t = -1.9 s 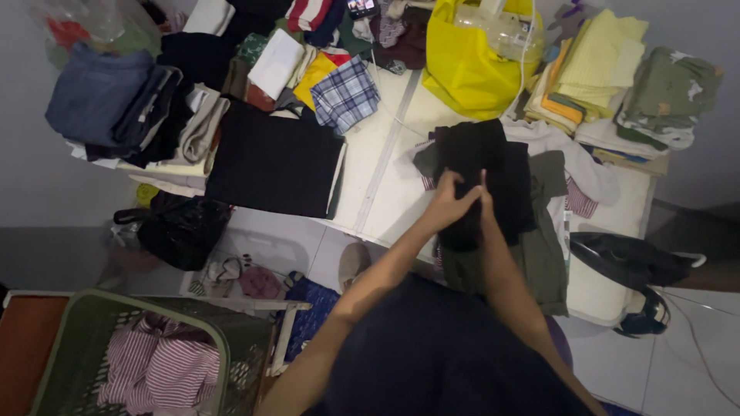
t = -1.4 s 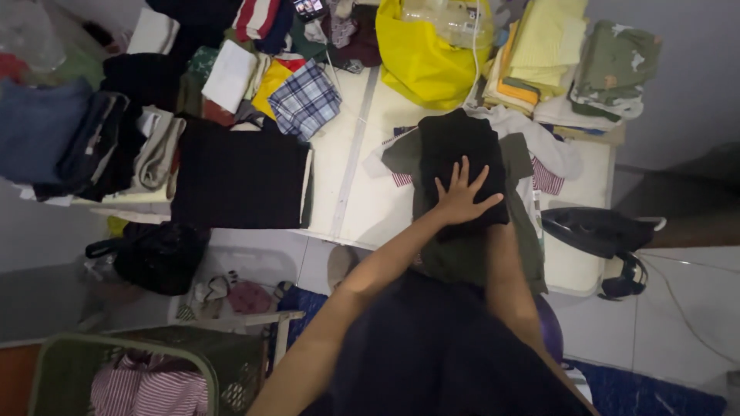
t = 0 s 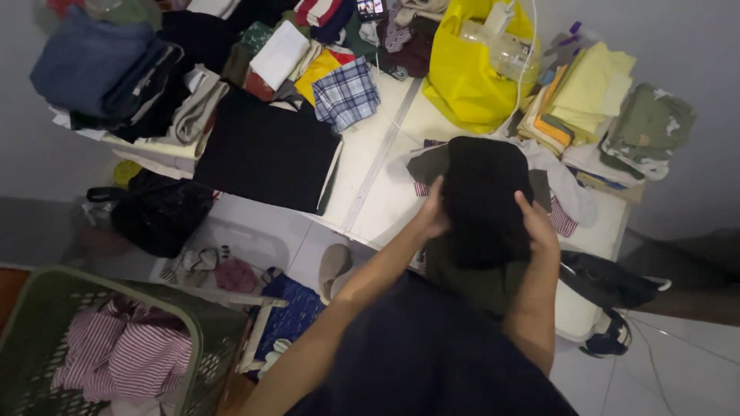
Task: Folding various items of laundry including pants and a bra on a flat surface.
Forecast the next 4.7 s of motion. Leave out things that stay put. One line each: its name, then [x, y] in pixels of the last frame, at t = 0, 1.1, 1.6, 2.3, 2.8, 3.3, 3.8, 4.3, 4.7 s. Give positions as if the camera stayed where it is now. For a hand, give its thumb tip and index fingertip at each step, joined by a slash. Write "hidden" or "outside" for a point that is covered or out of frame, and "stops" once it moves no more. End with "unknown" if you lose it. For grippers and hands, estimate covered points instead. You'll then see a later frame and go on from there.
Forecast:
black folded pants: [487, 202] [390, 148] [363, 154] [353, 171] [333, 172] [316, 169] [318, 174] [312, 170] [312, 171]
left hand: [448, 177]/[472, 183] [319, 133]/[351, 129] [338, 134]/[363, 130] [307, 166]/[326, 160] [283, 174]/[297, 178] [273, 168]/[282, 172] [273, 167]/[281, 169] [263, 169]/[286, 171] [267, 171]/[286, 172]
right hand: [516, 192]/[513, 194] [468, 147]/[434, 142] [399, 165]/[393, 163] [379, 178]/[382, 166] [368, 170]/[367, 167] [347, 153]/[347, 146] [274, 131]/[275, 99] [255, 165]/[248, 146] [260, 167]/[251, 142]

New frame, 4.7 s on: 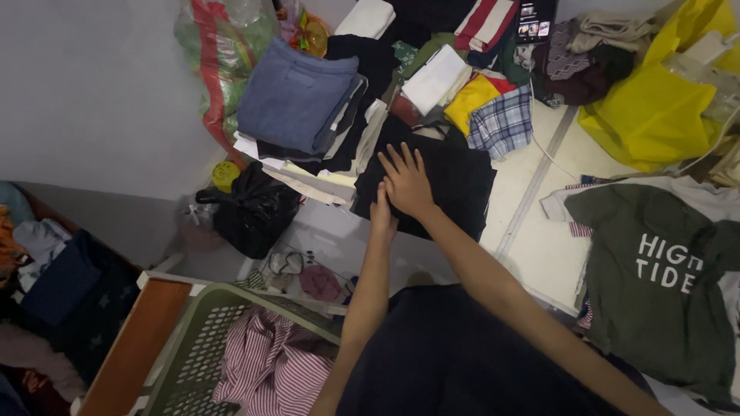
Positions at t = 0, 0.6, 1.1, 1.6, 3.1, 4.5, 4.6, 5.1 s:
black folded pants: [431, 185] [427, 187] [422, 180] [421, 175] [412, 165] stops
left hand: [380, 180]/[392, 181] [385, 184]/[400, 179] [385, 184]/[402, 179] [404, 190]/[372, 182] [419, 177]/[411, 147] [411, 170]/[407, 146] [409, 174]/[403, 150] [363, 264]/[356, 249]
right hand: [384, 178]/[379, 152] [428, 178]/[439, 151] [404, 158]/[420, 128] [407, 165]/[414, 137] [444, 176]/[453, 149] [440, 168]/[449, 140] [440, 165]/[449, 138] [450, 177]/[463, 151]

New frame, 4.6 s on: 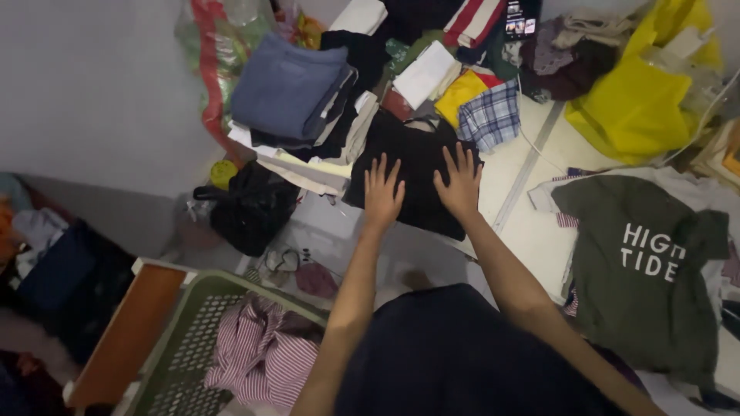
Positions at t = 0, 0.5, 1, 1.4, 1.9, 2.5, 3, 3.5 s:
green plastic laundry basket: [225, 349] [225, 349] [225, 349] [225, 349] [218, 362] [260, 344] [277, 344] [277, 334]
beige garment: hidden outside outside outside outside outside outside [272, 410]
left hand: [404, 181]/[398, 157] [357, 269]/[351, 255] [320, 333]/[301, 326] [299, 349]/[296, 353] [308, 345]/[304, 348] outside outside outside
right hand: [434, 172]/[444, 146] [445, 185]/[458, 159] [454, 231]/[459, 214] [427, 245]/[428, 231] [392, 262]/[389, 250] [343, 265]/[338, 249] [334, 297]/[320, 279] [315, 350]/[304, 352]

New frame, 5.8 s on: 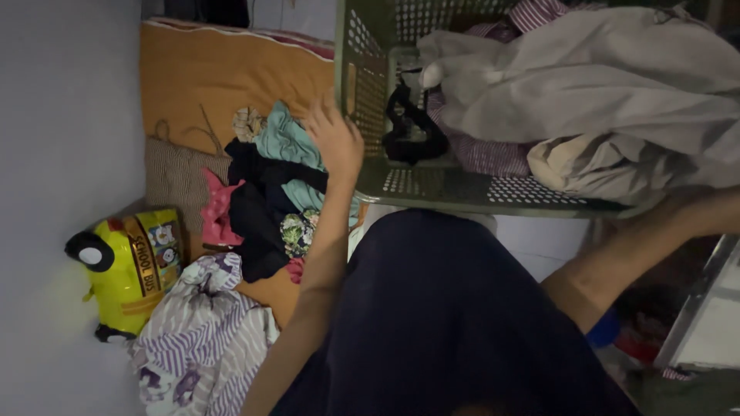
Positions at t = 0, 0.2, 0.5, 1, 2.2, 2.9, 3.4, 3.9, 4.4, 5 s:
green plastic laundry basket: [509, 104] [509, 104] [497, 81] [466, 88] [434, 95] [434, 30] stops
black bra: [410, 133] [410, 133] [400, 118] [400, 129] [689, 166] outside outside outside outside outside
beige garment: hidden [591, 95] [543, 98] [507, 96] [474, 113] stops
left hand: [348, 120]/[329, 92] [403, 115]/[407, 101] [434, 147]/[418, 116] [443, 125]/[433, 134] [599, 79]/[546, 91] outside outside outside outside outside

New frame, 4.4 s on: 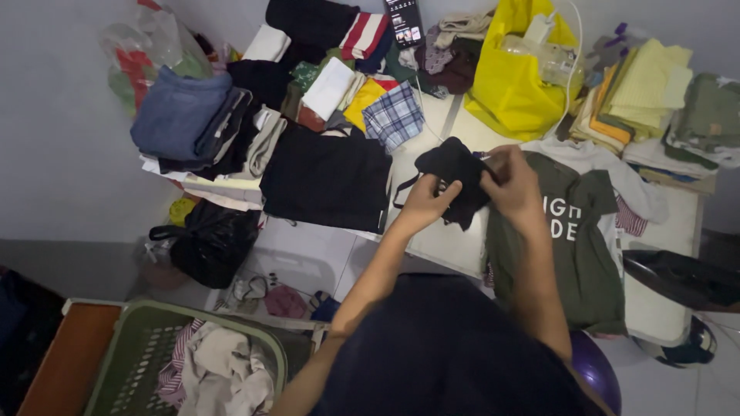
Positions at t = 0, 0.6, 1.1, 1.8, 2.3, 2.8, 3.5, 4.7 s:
black bra: [453, 179] [461, 188] [477, 199] [463, 218] [456, 196] [472, 181] [467, 175] [456, 176]
left hand: [459, 183]/[445, 192] [442, 176]/[425, 188] [430, 176]/[431, 189] [451, 196]/[445, 187] [408, 161]/[400, 166] [382, 167]/[377, 156] [384, 186]/[413, 176] [378, 189]/[409, 184]
right hand: [482, 175]/[490, 156] [493, 162]/[485, 158] [485, 169]/[485, 149] [476, 200]/[468, 173] [498, 197]/[505, 174] [557, 187]/[551, 159] [519, 159]/[511, 139] [521, 156]/[508, 144]

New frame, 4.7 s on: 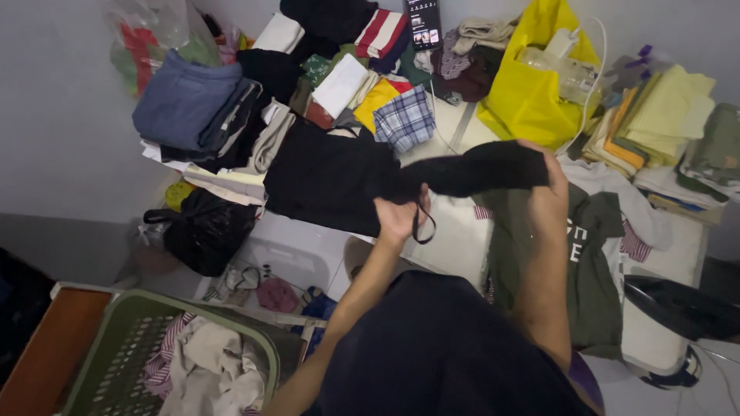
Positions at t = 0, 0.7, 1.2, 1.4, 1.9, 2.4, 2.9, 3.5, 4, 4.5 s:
black bra: [462, 173] [462, 179] [497, 188] [504, 191] [495, 176] [498, 190] [483, 195] [490, 190] [490, 181] [494, 183]
left hand: [382, 182]/[414, 179] [368, 159]/[360, 149] [421, 186]/[417, 187] [425, 192]/[412, 195] [393, 169]/[427, 178] [392, 192]/[402, 175] [391, 169]/[384, 167] [402, 167]/[399, 159] [398, 161]/[394, 155] [396, 175]/[397, 160]
right hand: [531, 157]/[519, 144] [550, 191]/[542, 155] [596, 190]/[607, 156] [595, 195]/[603, 158] [594, 177]/[604, 159] [583, 182]/[596, 161] [572, 216]/[566, 190] [585, 200]/[585, 179] [593, 192]/[590, 175] [598, 201]/[587, 168]

